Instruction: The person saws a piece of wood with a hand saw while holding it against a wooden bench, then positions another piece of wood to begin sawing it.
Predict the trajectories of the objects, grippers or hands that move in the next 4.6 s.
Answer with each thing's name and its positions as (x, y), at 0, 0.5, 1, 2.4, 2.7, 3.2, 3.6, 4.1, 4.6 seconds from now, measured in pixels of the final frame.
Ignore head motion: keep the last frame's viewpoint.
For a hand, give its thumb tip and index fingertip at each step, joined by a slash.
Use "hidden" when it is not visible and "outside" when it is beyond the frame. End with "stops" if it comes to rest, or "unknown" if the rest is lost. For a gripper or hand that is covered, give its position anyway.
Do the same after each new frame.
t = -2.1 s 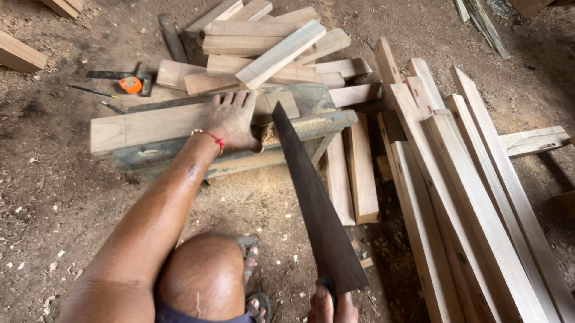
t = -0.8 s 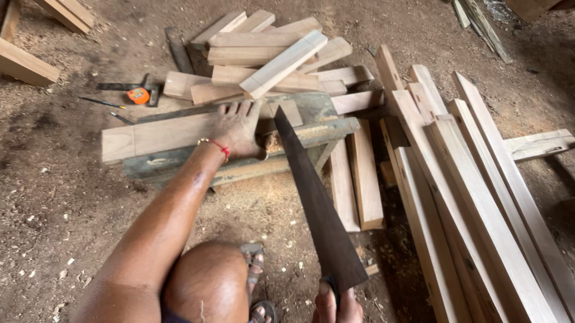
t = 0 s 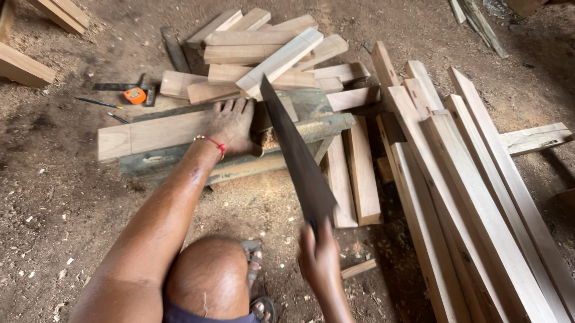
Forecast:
hand saw with blue handle: (300, 163) (316, 213) (310, 195) (292, 144) (313, 206) (304, 180) (325, 242) (337, 221) (338, 219)
left hand: (261, 157)/(249, 98) (262, 158)/(251, 98) (260, 158)/(251, 100) (263, 160)/(250, 101) (263, 159)/(251, 98) (262, 158)/(251, 101) (271, 136)/(256, 93) (268, 132)/(251, 102) (263, 136)/(259, 112)
right hand: (306, 224)/(307, 224) (324, 286)/(329, 270) (315, 264)/(309, 267) (304, 206)/(303, 201) (323, 281)/(317, 279) (312, 247)/(306, 246) (335, 304)/(334, 295) (333, 287)/(323, 289) (333, 281)/(324, 283)

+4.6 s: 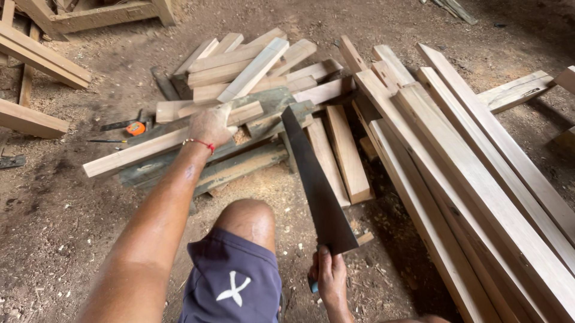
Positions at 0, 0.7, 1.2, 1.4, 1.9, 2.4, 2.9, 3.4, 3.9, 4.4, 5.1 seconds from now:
hand saw with blue handle: (319, 191) (316, 191) (285, 185) (273, 163) (285, 182) (266, 150) (244, 119) (260, 143) (286, 184) (271, 159) (324, 201)
left hand: (235, 130)/(228, 111) (227, 113)/(225, 110) (236, 150)/(214, 100) (238, 149)/(212, 101) (238, 152)/(216, 106) (237, 152)/(213, 106) (235, 151)/(214, 107) (236, 151)/(212, 105) (237, 151)/(214, 103) (236, 151)/(215, 106) (228, 127)/(218, 108)
right hand: (325, 248)/(318, 252) (326, 256)/(316, 262) (300, 239)/(298, 239) (291, 219)/(288, 223) (302, 241)/(302, 242) (284, 203)/(285, 211) (263, 166)/(270, 164) (279, 195)/(285, 189) (303, 239)/(301, 247) (288, 213)/(285, 223) (326, 261)/(321, 264)

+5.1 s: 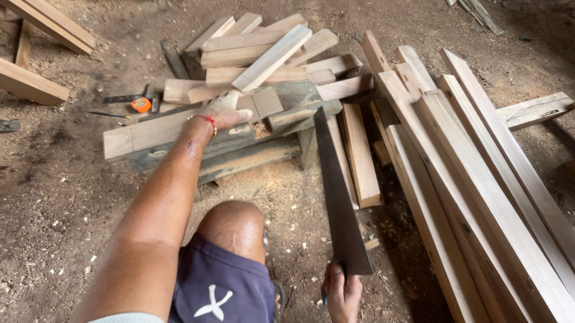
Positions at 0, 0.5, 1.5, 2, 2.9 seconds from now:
hand saw with blue handle: (340, 205) (333, 195) (332, 198) (384, 210) (426, 256)
pale wooden plank with pencil lines: (192, 124) (187, 128) (195, 133) (199, 128) (316, 74)
left hand: (251, 116)/(241, 94) (248, 124)/(249, 97) (211, 142)/(197, 117) (155, 145)/(144, 135) (279, 78)/(262, 58)
right hand: (336, 265)/(330, 267) (328, 255)/(321, 264) (325, 253)/(320, 244) (362, 267)/(350, 258) (381, 291)/(380, 286)

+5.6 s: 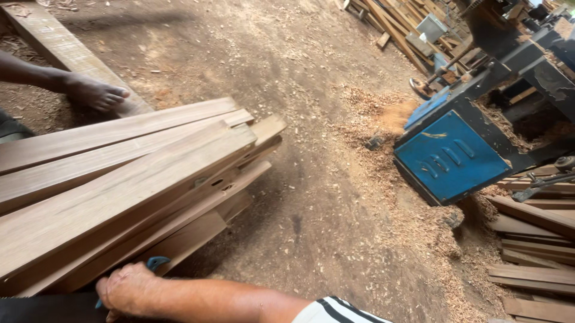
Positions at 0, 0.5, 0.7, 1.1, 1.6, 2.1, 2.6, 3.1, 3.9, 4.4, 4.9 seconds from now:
hand saw with blue handle: (40, 309) (49, 296) outside outside outside outside outside outside outside hidden hidden
right hand: (105, 322)/(114, 289) (102, 297)/(109, 289) outside/(118, 298) outside/(101, 314) outside outside outside outside outside unknown

